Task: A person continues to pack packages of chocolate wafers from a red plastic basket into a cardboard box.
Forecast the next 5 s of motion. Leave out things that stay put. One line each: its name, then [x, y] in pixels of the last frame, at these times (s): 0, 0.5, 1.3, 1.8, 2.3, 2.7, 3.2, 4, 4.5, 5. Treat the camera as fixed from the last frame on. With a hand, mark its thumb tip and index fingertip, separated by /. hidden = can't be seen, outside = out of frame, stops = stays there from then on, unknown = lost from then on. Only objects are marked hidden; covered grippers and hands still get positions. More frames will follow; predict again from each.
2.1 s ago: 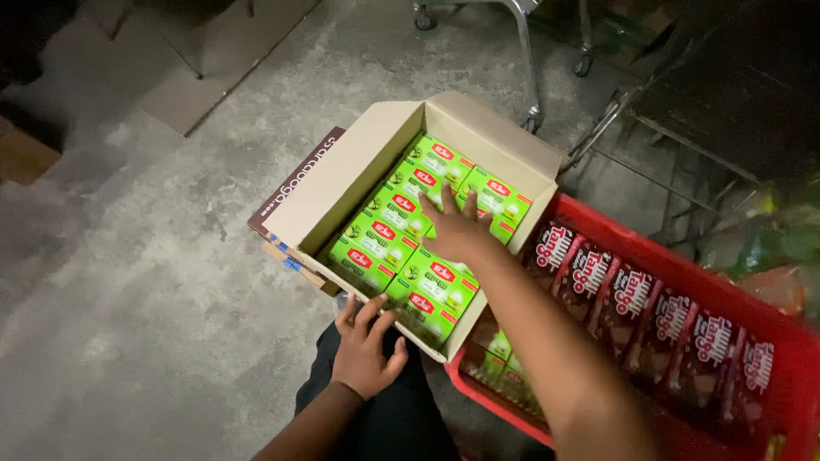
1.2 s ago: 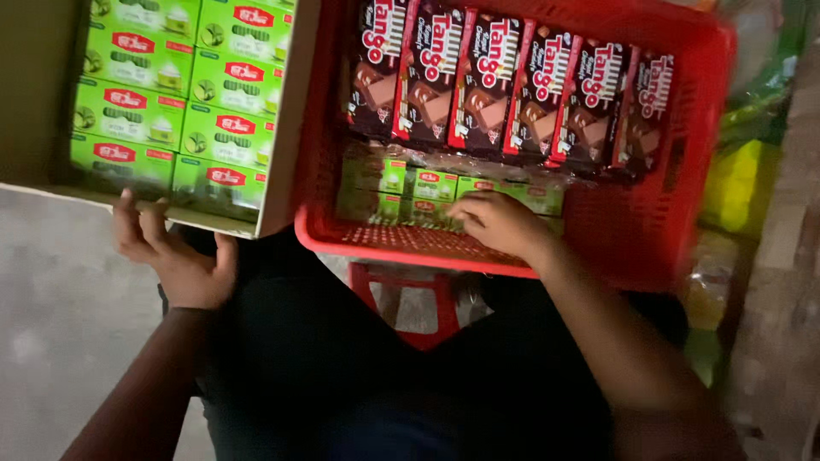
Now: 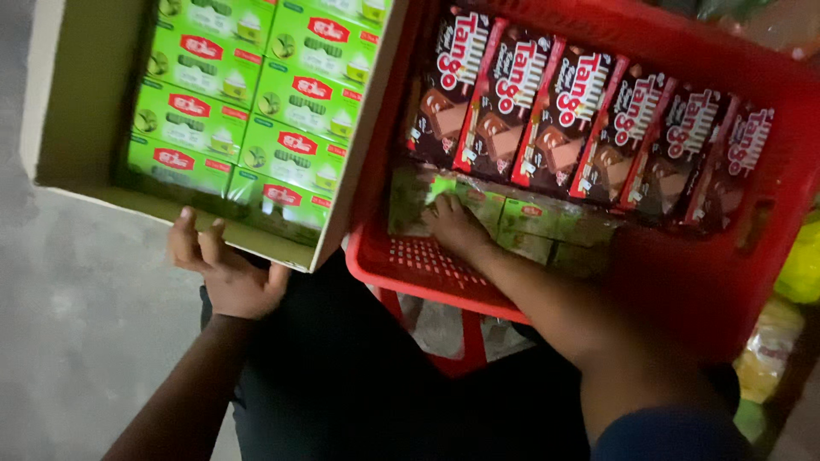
green tea box: [424, 191] [426, 190] [388, 236] [214, 199] [257, 223] [228, 223] [257, 221] stops
green tea box: [407, 220] [407, 220] [407, 220] [407, 220] [407, 220] [407, 220] [407, 220] [407, 220] [415, 202] [452, 251]
left hand: [285, 248]/[223, 226] [281, 246]/[223, 223] [247, 245]/[163, 210] [235, 249]/[159, 215] [232, 252]/[156, 216] [233, 251]/[159, 217] [244, 248]/[170, 210] [257, 241]/[154, 213] [258, 244]/[150, 215] [253, 235]/[151, 212]
right hand: [417, 214]/[430, 210] [447, 224]/[451, 207] [431, 276]/[421, 204] [241, 243]/[232, 197] [293, 262]/[283, 229] [219, 276]/[188, 206] [433, 231]/[418, 234] [451, 217]/[421, 202] [417, 207]/[430, 200] [466, 262]/[460, 212]

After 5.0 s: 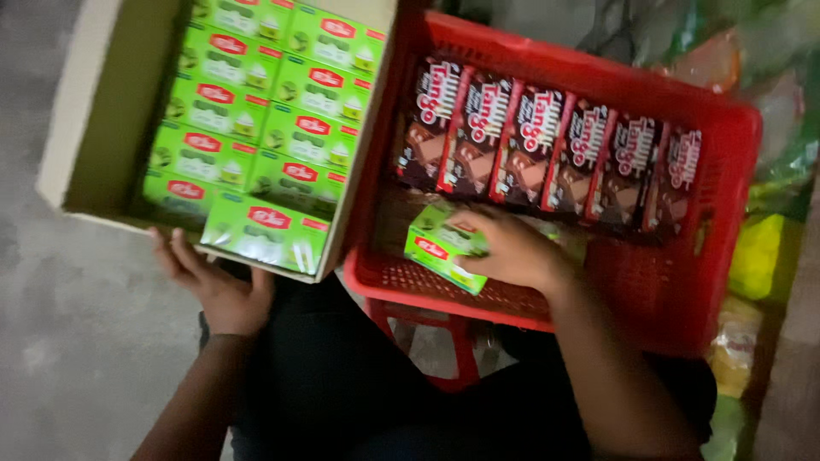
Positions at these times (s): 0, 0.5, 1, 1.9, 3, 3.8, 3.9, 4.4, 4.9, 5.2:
green tea box: [447, 248] [256, 161] [147, 145] [139, 199] [127, 186] [167, 195] stops
green tea box: [558, 248] [558, 248] [558, 248] [558, 248] [558, 248] [558, 248] [558, 248] [553, 253] [546, 265] [542, 261]
left hand: [262, 256]/[172, 233] [243, 264]/[159, 233] [233, 267]/[150, 230] [230, 264]/[151, 230] [234, 193]/[150, 153] [448, 268]/[414, 281] [435, 269]/[408, 281] [427, 269]/[417, 274] [421, 272]/[407, 281] [423, 271]/[405, 284]
right hand: [458, 267]/[450, 225] [287, 209]/[262, 130] [173, 188]/[127, 132] [183, 218]/[124, 188] [565, 302]/[548, 296] [607, 278]/[602, 267] [598, 275]/[598, 266] [547, 270]/[530, 250] [520, 257]/[519, 266] [519, 257]/[515, 257]

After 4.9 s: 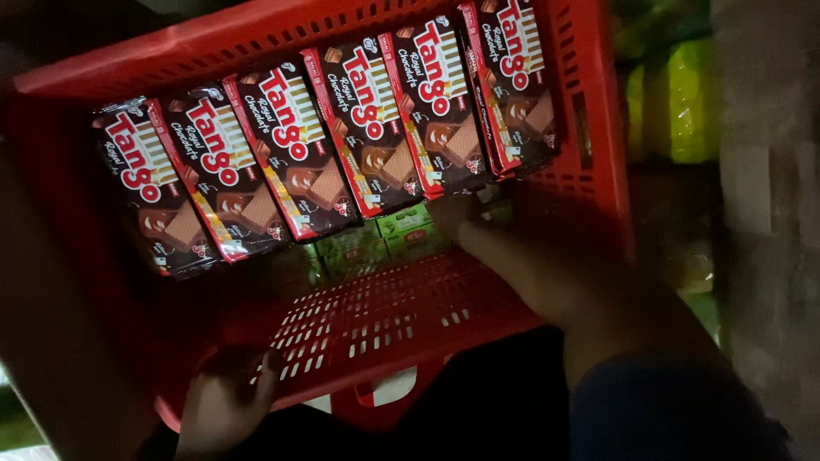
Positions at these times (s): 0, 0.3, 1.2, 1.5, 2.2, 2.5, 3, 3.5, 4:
green tea box: [471, 205] [469, 198] [473, 203] [459, 248] [385, 272] [321, 305] outside outside outside
left hand: [272, 359]/[269, 368] [270, 358]/[264, 378] [268, 361]/[264, 379] [269, 357]/[266, 375] [231, 425]/[229, 432] outside outside outside outside
right hand: [439, 212]/[444, 221] [442, 208]/[440, 208] [435, 217]/[439, 215] [453, 282]/[445, 248] [384, 290]/[398, 231] [299, 344]/[306, 282] outside outside outside

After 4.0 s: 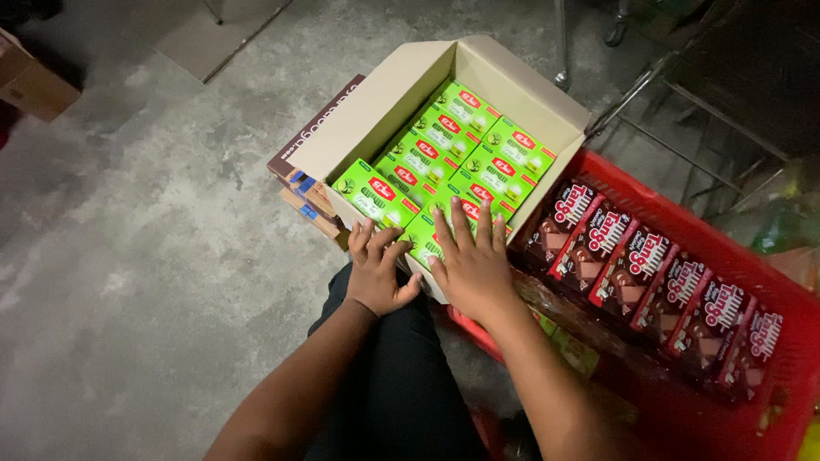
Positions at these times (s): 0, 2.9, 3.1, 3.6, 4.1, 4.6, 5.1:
green tea box: hidden [585, 396] [602, 379] [599, 364] [526, 244] [405, 146] [399, 165]
left hand: [423, 276]/[408, 249] [561, 383]/[543, 373] [553, 387]/[544, 363] [547, 368]/[535, 362] [415, 268]/[410, 237] stops
right hand: [432, 260]/[438, 213] [588, 386]/[586, 368] [609, 404]/[616, 356] [621, 399]/[634, 374] [548, 282]/[579, 246] [400, 165]/[416, 139] [418, 198]/[411, 167]

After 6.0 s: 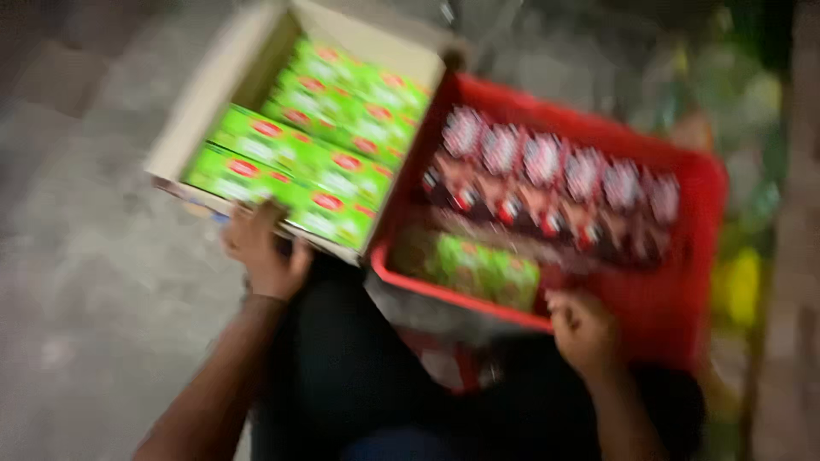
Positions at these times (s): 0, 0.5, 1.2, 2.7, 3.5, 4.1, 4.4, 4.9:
green tea box: [515, 271] [515, 271] [515, 271] [516, 289] [521, 273] [399, 157] [339, 106] [355, 142]
left hand: [307, 245]/[289, 216] [458, 275]/[438, 275] [439, 270]/[428, 268] [436, 274]/[429, 277] [437, 273]/[422, 280] [311, 254]/[281, 220] [310, 252]/[284, 222] [310, 249]/[288, 224]
right hand: [563, 312]/[551, 310] [615, 318]/[605, 304] [517, 291]/[511, 283] [548, 289]/[538, 277] [537, 307]/[530, 267] [415, 217]/[420, 166] [358, 155]/[350, 110] [373, 170]/[360, 152]

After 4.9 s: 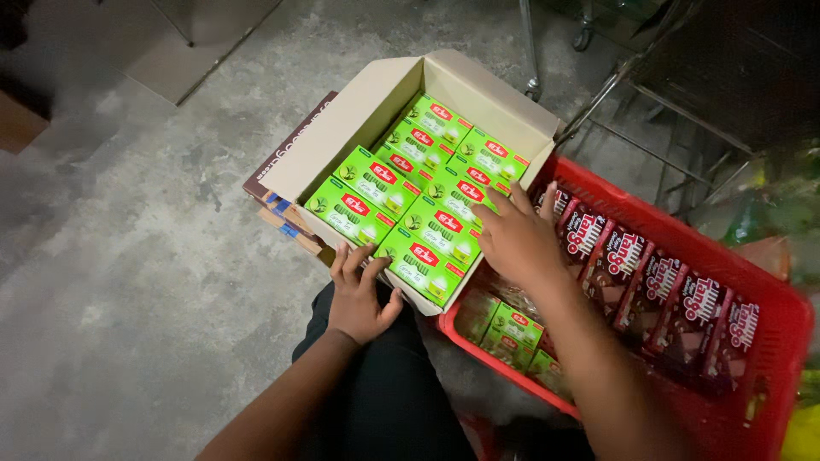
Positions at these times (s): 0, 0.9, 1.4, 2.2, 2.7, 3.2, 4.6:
green tea box: hidden hidden hidden [550, 370] [514, 383] [523, 378] [404, 131]
left hand: [400, 290]/[390, 263] [397, 291]/[387, 267] [393, 290]/[386, 264] [407, 285]/[396, 267] [371, 251]/[343, 242] [424, 297]/[389, 257] [375, 276]/[361, 236]
right hand: [483, 232]/[472, 211] [412, 243]/[413, 202] [547, 334]/[538, 326] [585, 389]/[563, 364] [516, 383]/[526, 361] [544, 392]/[529, 370] [410, 166]/[412, 116]

